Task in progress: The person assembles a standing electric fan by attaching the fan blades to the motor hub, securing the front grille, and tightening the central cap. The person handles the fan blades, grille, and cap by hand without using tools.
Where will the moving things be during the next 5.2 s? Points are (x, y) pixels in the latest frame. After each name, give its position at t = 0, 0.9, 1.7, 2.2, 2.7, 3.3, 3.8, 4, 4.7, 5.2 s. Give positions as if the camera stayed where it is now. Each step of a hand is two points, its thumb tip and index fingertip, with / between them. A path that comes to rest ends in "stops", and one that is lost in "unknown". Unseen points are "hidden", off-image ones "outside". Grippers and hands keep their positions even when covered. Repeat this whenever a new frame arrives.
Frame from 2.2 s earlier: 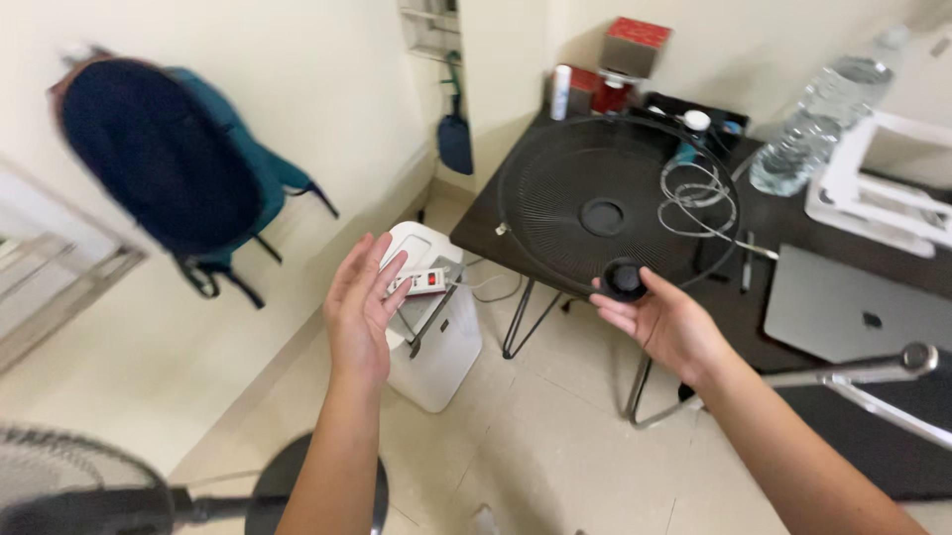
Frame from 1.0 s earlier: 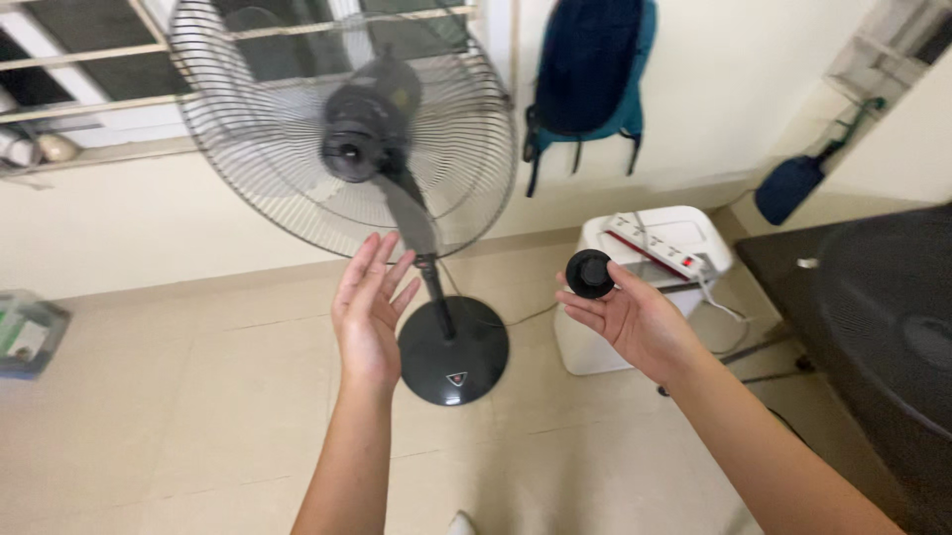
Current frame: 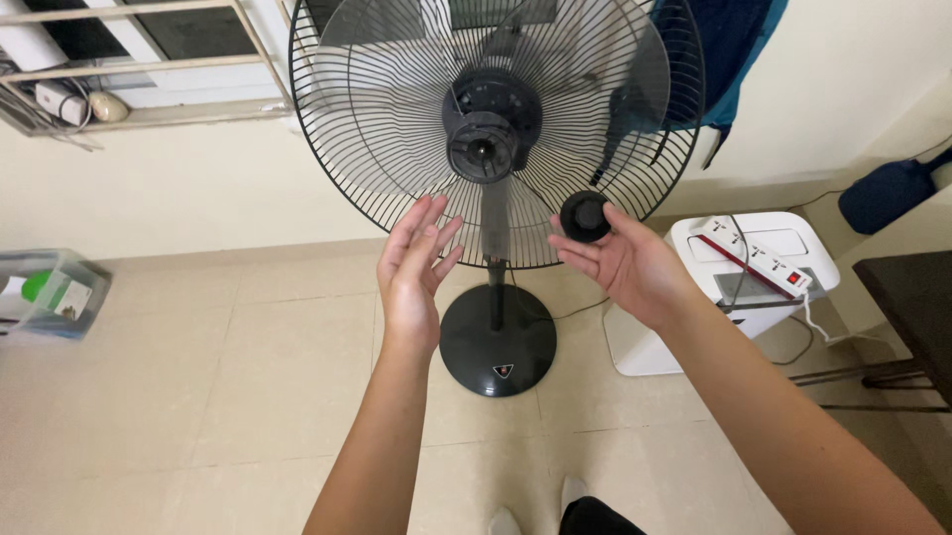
round black fan blade cap: (585, 215) (581, 174) (550, 178) (483, 187) (467, 193) (477, 179) (473, 172) (473, 171) (460, 171) (469, 165)
left hand: (427, 227)/(425, 197) (557, 198)/(528, 165) (577, 187)/(544, 141) (508, 199)/(456, 164) (493, 203)/(453, 181) (506, 183)/(467, 172) (497, 175)/(459, 164) (497, 177)/(460, 165) (484, 176)/(440, 162) (487, 177)/(451, 161)
right hand: (612, 204)/(566, 208) (603, 158)/(570, 169) (577, 166)/(556, 161) (564, 163)/(550, 156) (573, 146)/(564, 133) (590, 116)/(611, 73) (616, 87)/(638, 40) (602, 90)/(625, 12) (579, 88)/outside (571, 94)/outside

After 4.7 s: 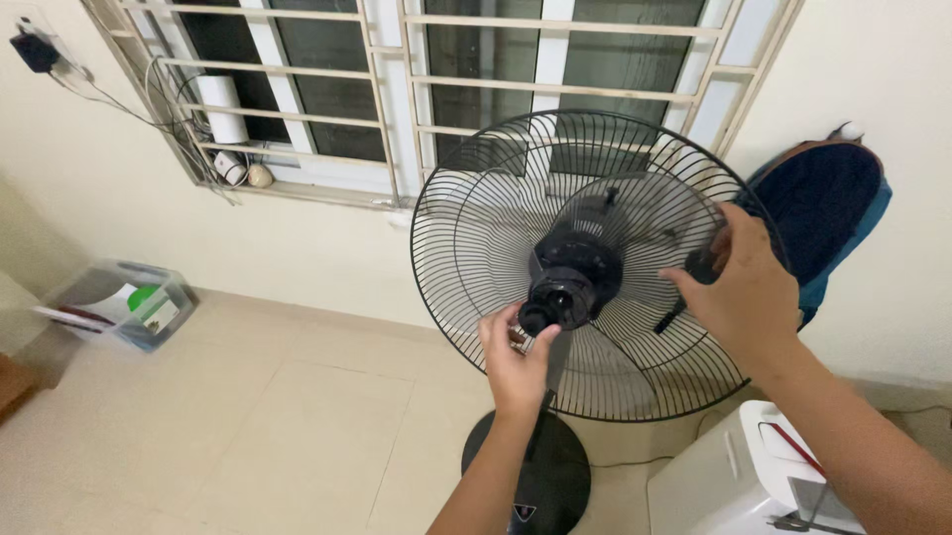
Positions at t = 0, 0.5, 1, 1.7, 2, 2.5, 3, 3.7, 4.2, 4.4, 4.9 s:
round black fan blade cap: (535, 317) (545, 311) (552, 312) stops
left hand: (557, 327)/(520, 304) (559, 327)/(529, 304) (569, 322)/(539, 308) (570, 318)/(540, 303) (567, 311)/(543, 302) (568, 313)/(546, 301) (568, 321)/(555, 303) (569, 318)/(536, 298) (564, 324)/(552, 300) (566, 315)/(549, 298) (563, 326)/(562, 307)

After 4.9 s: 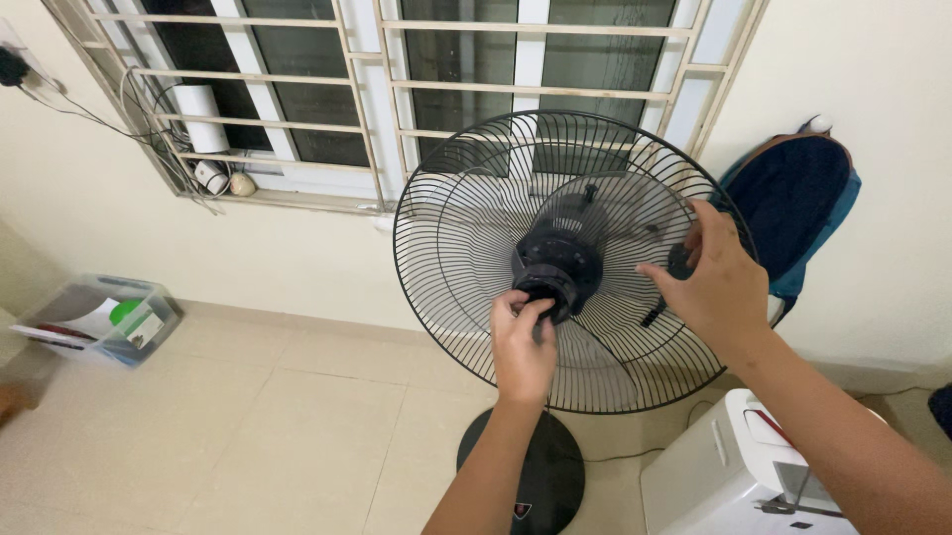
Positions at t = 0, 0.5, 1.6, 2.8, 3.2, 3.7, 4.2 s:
left hand: (548, 320)/(547, 301) (552, 301)/(526, 304) (550, 302)/(527, 301) (552, 300)/(531, 296) (555, 312)/(529, 298) (552, 306)/(529, 301) (554, 319)/(531, 299)

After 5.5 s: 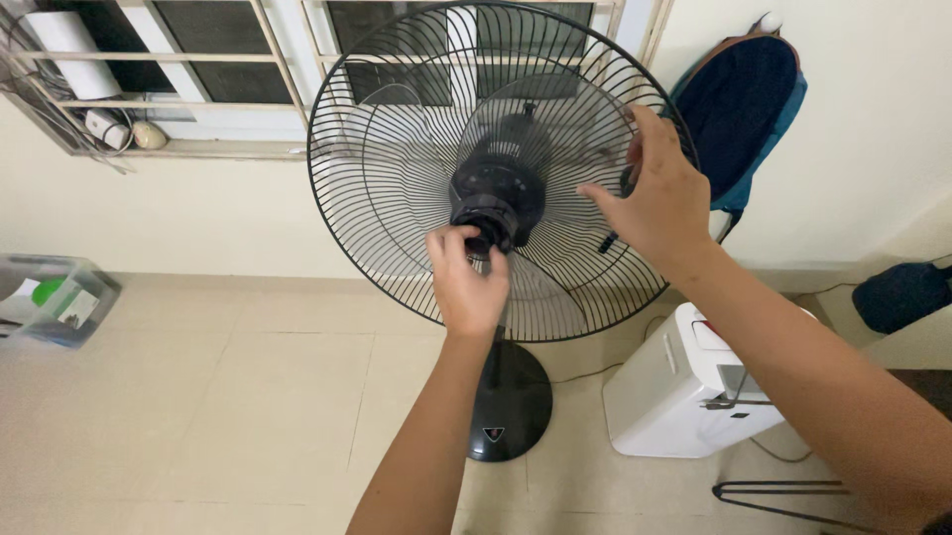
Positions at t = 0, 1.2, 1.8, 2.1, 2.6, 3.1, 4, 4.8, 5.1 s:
left hand: (495, 249)/(473, 232) (494, 243)/(466, 238) (494, 256)/(474, 234) (496, 245)/(466, 236) (495, 253)/(461, 233) (494, 248)/(465, 237) (493, 241)/(468, 237) (491, 250)/(467, 230) (487, 259)/(492, 234)

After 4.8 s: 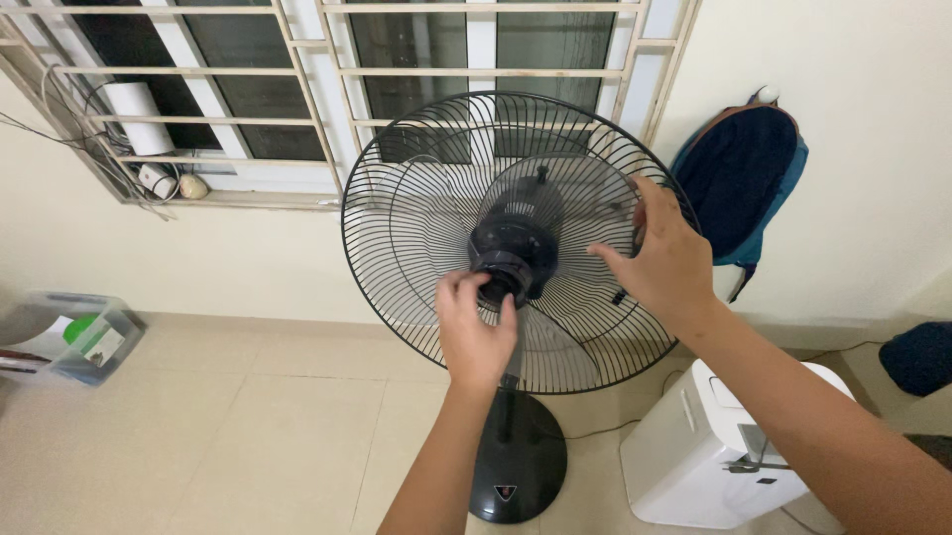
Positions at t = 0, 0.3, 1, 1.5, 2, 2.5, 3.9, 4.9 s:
left hand: (506, 301)/(484, 282) (502, 309)/(507, 286) (511, 295)/(498, 280) (515, 303)/(529, 263) (499, 310)/(522, 278) (506, 301)/(504, 282) (505, 303)/(498, 279) (512, 298)/(492, 284)

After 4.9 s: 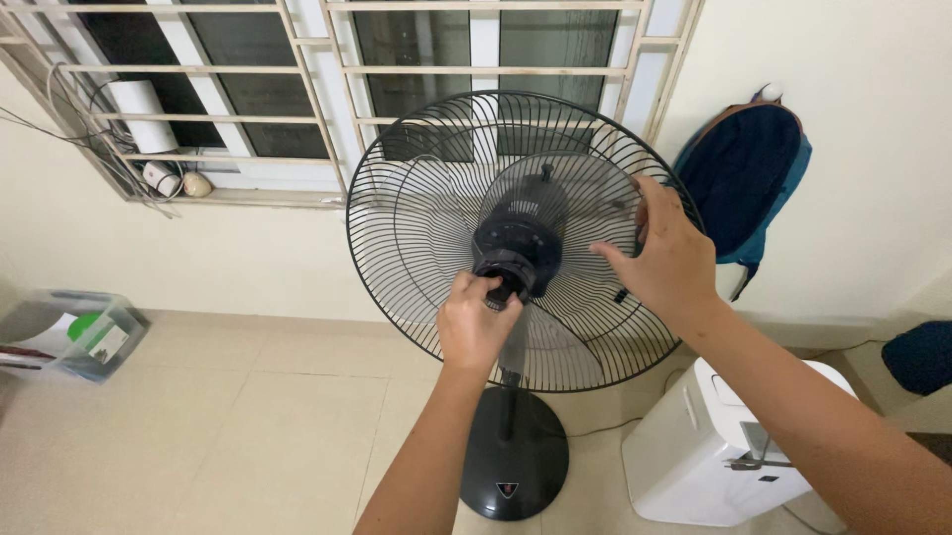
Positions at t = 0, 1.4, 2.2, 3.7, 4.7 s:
left hand: (514, 297)/(494, 283) (520, 294)/(492, 275) (516, 297)/(497, 281) (515, 294)/(494, 281) (448, 239)/(410, 221)
right hand: (591, 252)/(636, 179) (594, 251)/(640, 181) (594, 253)/(641, 183) (592, 254)/(639, 184) (610, 252)/(650, 194)

